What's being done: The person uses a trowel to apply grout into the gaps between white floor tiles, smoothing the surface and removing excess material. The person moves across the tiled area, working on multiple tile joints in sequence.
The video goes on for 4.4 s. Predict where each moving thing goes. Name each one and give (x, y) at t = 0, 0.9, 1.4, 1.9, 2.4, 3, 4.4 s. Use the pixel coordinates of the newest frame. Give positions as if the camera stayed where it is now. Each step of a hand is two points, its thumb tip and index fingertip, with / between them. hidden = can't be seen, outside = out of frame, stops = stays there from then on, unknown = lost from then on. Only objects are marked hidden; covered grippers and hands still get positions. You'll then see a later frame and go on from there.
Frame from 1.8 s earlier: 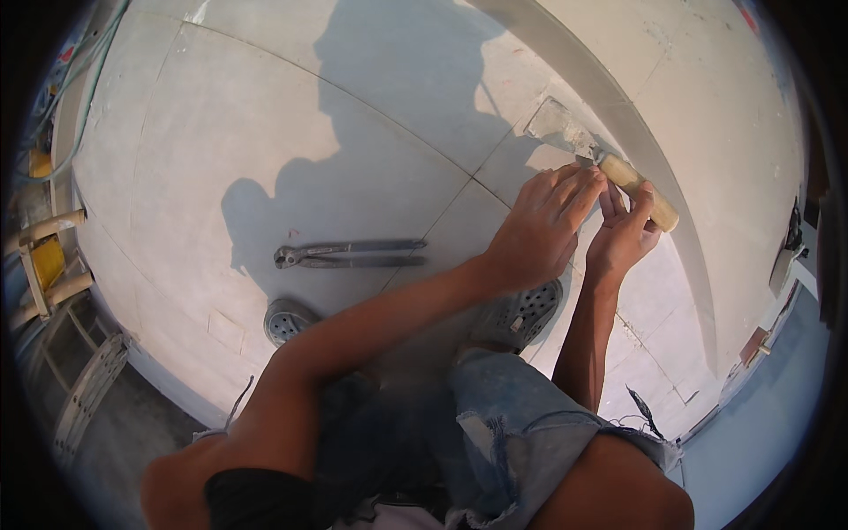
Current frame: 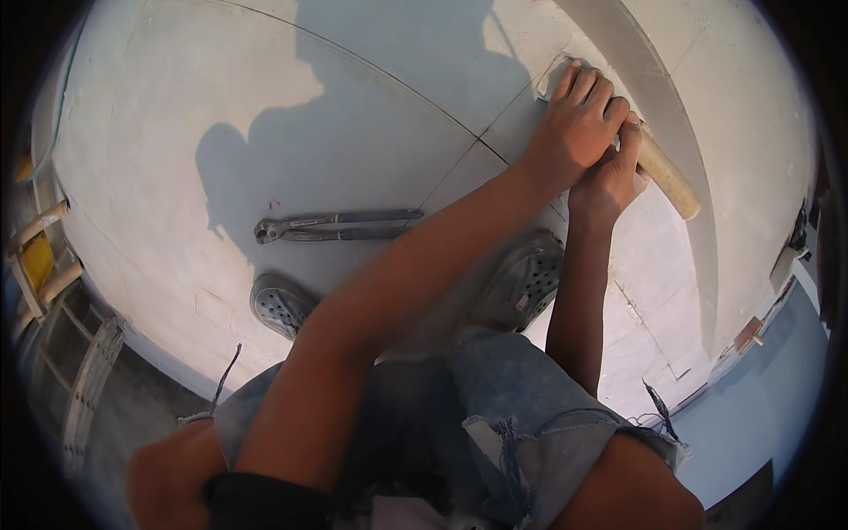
metal scraper trowel with wooden handle: (628, 135) (648, 123) (657, 116) (650, 112) (665, 118) (655, 109) (638, 102)
left hand: (618, 127)/(620, 112) (625, 110)/(624, 93) (629, 105)/(631, 79) (622, 105)/(634, 86) (642, 127)/(635, 121) (634, 125)/(625, 118) (619, 113)/(610, 99)
right hand: (632, 122)/(625, 114) (635, 104)/(632, 99) (642, 96)/(637, 88) (739, 129)/(714, 113) (741, 142)/(733, 162) (735, 121)/(729, 140) (725, 134)/(712, 139)

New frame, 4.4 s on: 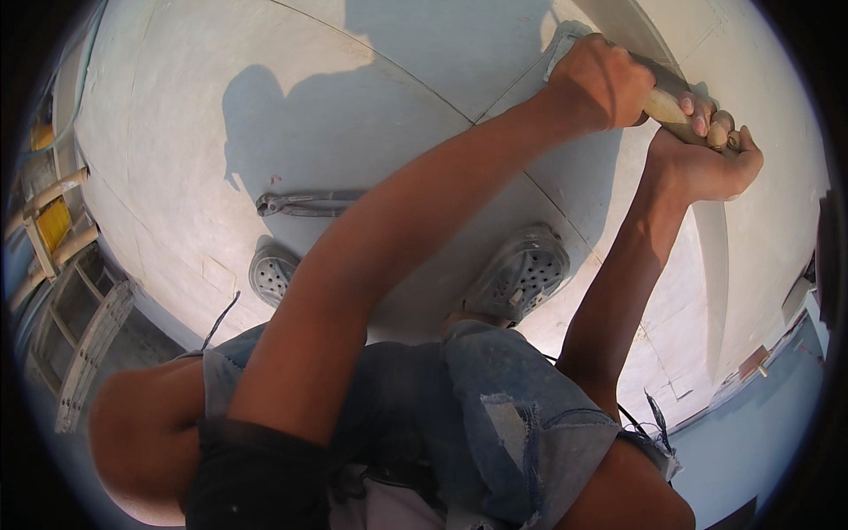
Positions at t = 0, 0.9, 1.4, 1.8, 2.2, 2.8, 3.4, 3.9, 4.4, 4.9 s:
metal scraper trowel with wooden handle: (649, 98) (664, 110) (647, 118) (657, 111) (652, 120) (648, 124) (650, 112) (632, 137) (698, 279) (691, 276)
left hand: (631, 110)/(623, 95) (638, 121)/(632, 112) (620, 124)/(616, 114) (630, 118)/(626, 108) (625, 116)/(619, 114) (622, 119)/(620, 113) (628, 117)/(626, 108) (615, 143)/(626, 116) (508, 13)/outside (552, 70)/(556, 15)
right hand: (741, 136)/(727, 142) (748, 146)/(735, 159) (731, 142)/(722, 156) (740, 153)/(728, 163) (735, 154)/(721, 167) (738, 168)/(726, 174) (737, 138)/(727, 159) (730, 184)/(714, 201) (754, 350)/(737, 356) (751, 349)/(739, 351)

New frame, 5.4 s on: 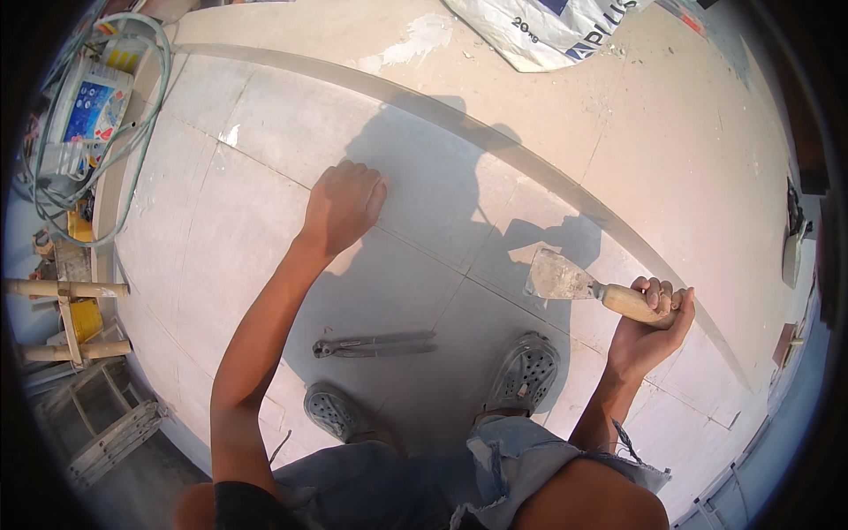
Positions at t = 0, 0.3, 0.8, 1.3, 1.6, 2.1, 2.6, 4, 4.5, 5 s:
metal scraper trowel with wooden handle: (602, 291) (418, 250) (330, 373) (339, 380) (414, 301) (502, 246) (519, 255) (625, 315) (561, 292) (651, 328)
left hand: (379, 183)/(373, 187) (387, 342)/(383, 317) (309, 345)/(322, 344) (330, 358)/(349, 363) (416, 330)/(422, 321) (447, 326)/(461, 324) (342, 379)/(342, 376) (339, 371)/(337, 378) stops
right hand: (701, 295)/(675, 311) (568, 238)/(499, 211) (368, 434)/(336, 401) (360, 357)/(365, 330) (420, 280)/(421, 269) (508, 221)/(495, 222) (529, 225)/(517, 222) (637, 299)/(632, 300) (577, 271)/(572, 269) (662, 316)/(660, 315)

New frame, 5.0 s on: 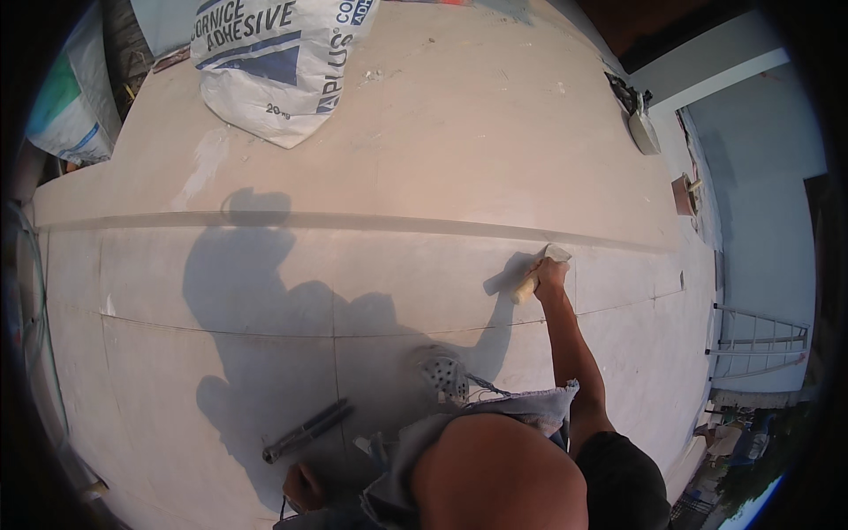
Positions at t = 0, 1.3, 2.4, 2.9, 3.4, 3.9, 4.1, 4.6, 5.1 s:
metal scraper trowel with wooden handle: (539, 272) (384, 274) (368, 280) (366, 279) (371, 289) (370, 288) (366, 280) (370, 273) (388, 252)
right hand: (542, 257)/(539, 257) (390, 250)/(389, 252) (357, 283)/(349, 249) (354, 278)/(346, 243) (368, 290)/(352, 254) (372, 289)/(349, 251) (367, 283)/(347, 242) (374, 276)/(354, 238) (388, 255)/(351, 236)

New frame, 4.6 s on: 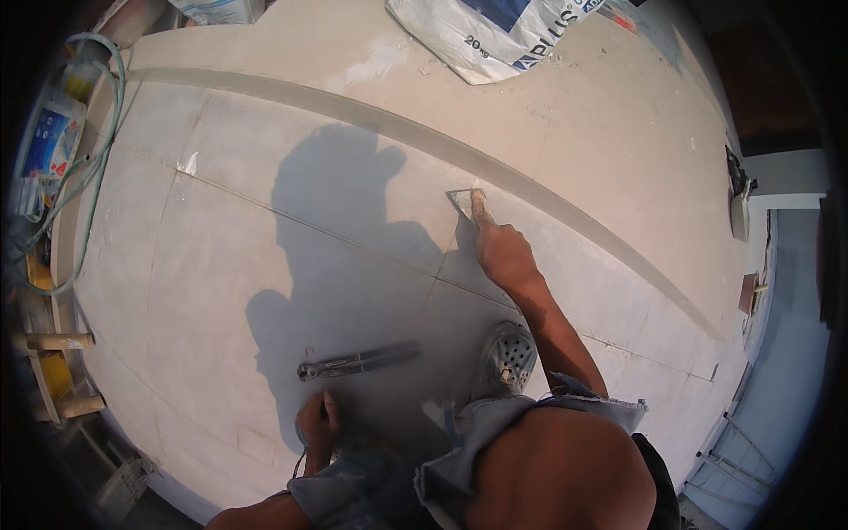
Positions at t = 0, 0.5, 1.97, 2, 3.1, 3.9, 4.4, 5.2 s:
metal scraper trowel with wooden handle: (482, 232) (507, 220) (480, 246) (479, 246) (474, 266) (447, 302) (476, 235) (469, 230)
left hand: (327, 395)/(327, 404) (327, 393)/(328, 401) (474, 296)/(462, 266) (477, 293)/(465, 267) (476, 305)/(476, 315) (440, 358)/(446, 337) (476, 282)/(476, 288) (466, 261)/(471, 274)
right hand: (486, 237)/(480, 194) (506, 222)/(479, 191) (476, 226)/(484, 213) (479, 225)/(486, 213) (466, 236)/(493, 222) (441, 288)/(439, 297) (473, 222)/(483, 214) (464, 215)/(490, 202)

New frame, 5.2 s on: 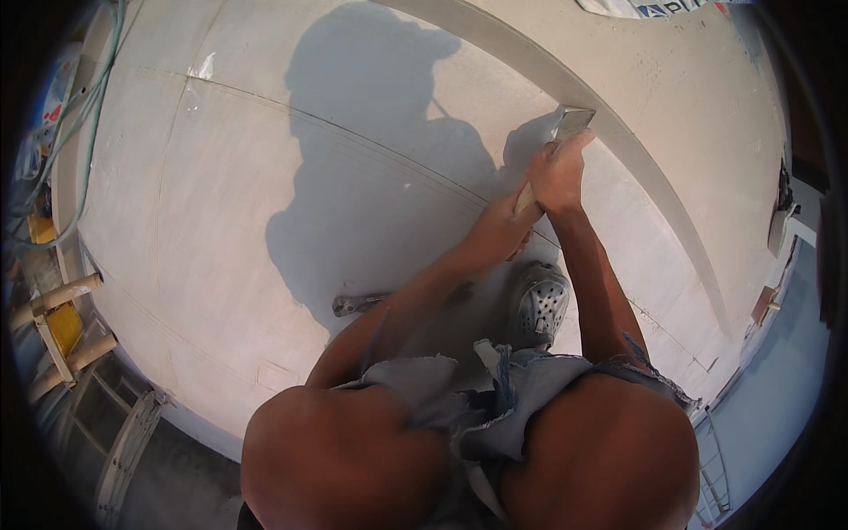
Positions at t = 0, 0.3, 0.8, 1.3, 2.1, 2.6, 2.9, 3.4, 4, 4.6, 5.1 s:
metal scraper trowel with wooden handle: (546, 163) (554, 167) (486, 230) (307, 331) (360, 303) (328, 255) (309, 97) (304, 72) (257, 56) (515, 111) (254, 129)
long metal pincers: (382, 302) (382, 302) (382, 302) (382, 302) (382, 302) (382, 302) (342, 283) (279, 285) (275, 283) (272, 284) (283, 297)
left hand: (543, 199)/(542, 213) (555, 197)/(541, 218) (480, 282)/(478, 271) (345, 337)/(342, 337) (380, 327)/(368, 311) (451, 322)/(443, 275) (381, 280)/(380, 257) (310, 288)/(292, 269) (312, 286)/(291, 270) (314, 282)/(292, 266) (306, 285)/(287, 270)
right hand: (541, 144)/(569, 136) (552, 141)/(576, 135) (493, 211)/(492, 201) (455, 203)/(461, 160) (382, 290)/(361, 254) (315, 274)/(325, 245) (289, 115)/(308, 91) (289, 71)/(283, 57) (232, 60)/(240, 50) (525, 146)/(537, 122) (242, 157)/(251, 134)

